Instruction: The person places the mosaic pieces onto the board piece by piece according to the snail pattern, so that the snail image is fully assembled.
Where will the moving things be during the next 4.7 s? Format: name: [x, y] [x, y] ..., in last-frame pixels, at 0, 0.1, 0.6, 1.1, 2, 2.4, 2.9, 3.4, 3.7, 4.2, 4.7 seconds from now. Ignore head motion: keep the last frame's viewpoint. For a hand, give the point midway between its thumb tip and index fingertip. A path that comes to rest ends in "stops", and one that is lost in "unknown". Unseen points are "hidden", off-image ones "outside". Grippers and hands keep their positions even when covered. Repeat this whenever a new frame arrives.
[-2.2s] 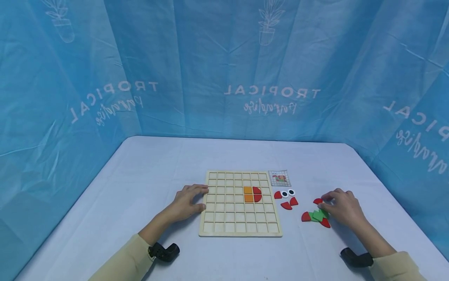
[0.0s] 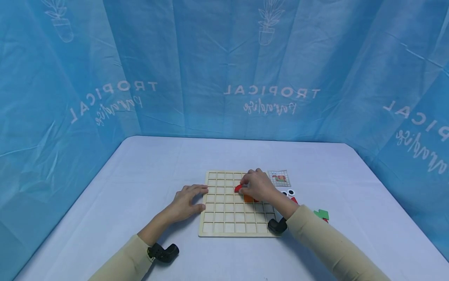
red quarter-circle mosaic piece: [305, 217] [305, 217] [305, 217] [305, 217] [305, 217] [305, 217] [305, 217] [299, 215] [298, 216] stops
right hand: [235, 188] [235, 189] [235, 189] [256, 180] [292, 204] [298, 211] [299, 217] [293, 216] [294, 215] [291, 215] [288, 216]

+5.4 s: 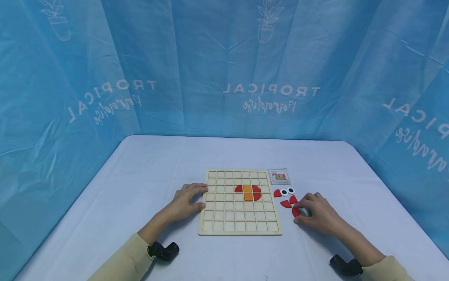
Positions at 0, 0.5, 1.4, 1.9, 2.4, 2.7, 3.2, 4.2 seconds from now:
red quarter-circle mosaic piece: [295, 212] [296, 212] [258, 197] [242, 193] [238, 195] stops
right hand: [288, 213] [292, 213] [254, 198] [239, 194] [235, 196] [235, 197] [242, 191] [307, 207]

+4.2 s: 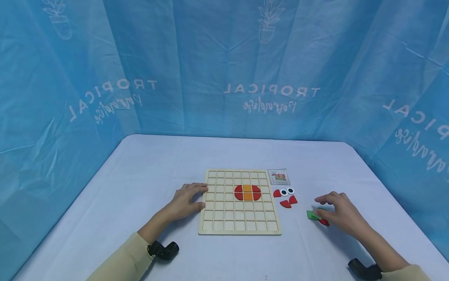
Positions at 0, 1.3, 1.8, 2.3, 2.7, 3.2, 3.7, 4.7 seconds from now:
green square mosaic piece: [316, 213] [317, 213] [304, 204] [269, 198] [253, 201] [250, 204] stops
right hand: [307, 207] [310, 215] [297, 205] [264, 200] [248, 202] [245, 204] [244, 206] [266, 200]

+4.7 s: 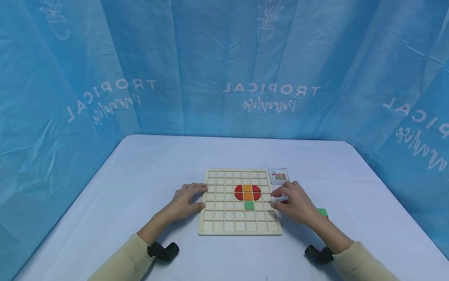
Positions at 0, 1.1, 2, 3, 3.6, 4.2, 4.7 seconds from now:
red quarter-circle mosaic piece: hidden [284, 204] [282, 206] [291, 206] [288, 205] [286, 205] [271, 201]
right hand: [266, 200] [280, 204] [275, 206] [285, 206] [285, 207] [277, 205] [262, 202]

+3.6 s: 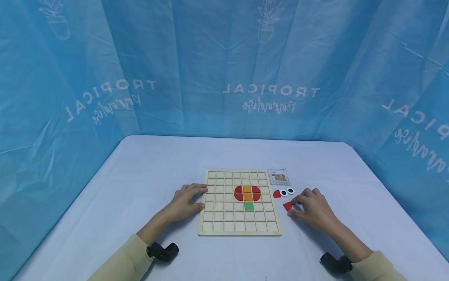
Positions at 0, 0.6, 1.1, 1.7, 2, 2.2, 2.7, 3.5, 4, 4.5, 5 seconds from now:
red quarter-circle mosaic piece: [288, 206] [285, 205] [270, 202] [258, 203] [258, 204] stops
right hand: [285, 208] [277, 206] [262, 202] [250, 203] [250, 204] [250, 204] [249, 205] [273, 203] [298, 211] [302, 215] [303, 214]

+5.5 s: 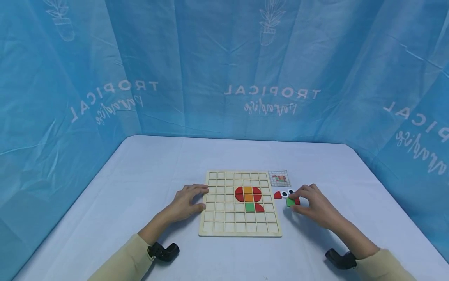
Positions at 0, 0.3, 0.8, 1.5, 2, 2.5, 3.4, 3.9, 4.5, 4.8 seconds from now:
green square mosaic piece: [290, 202] [268, 198] [245, 201] [240, 205] stops
right hand: [283, 203] [262, 198] [238, 201] [232, 205] [232, 206] [238, 202] [291, 202] stops

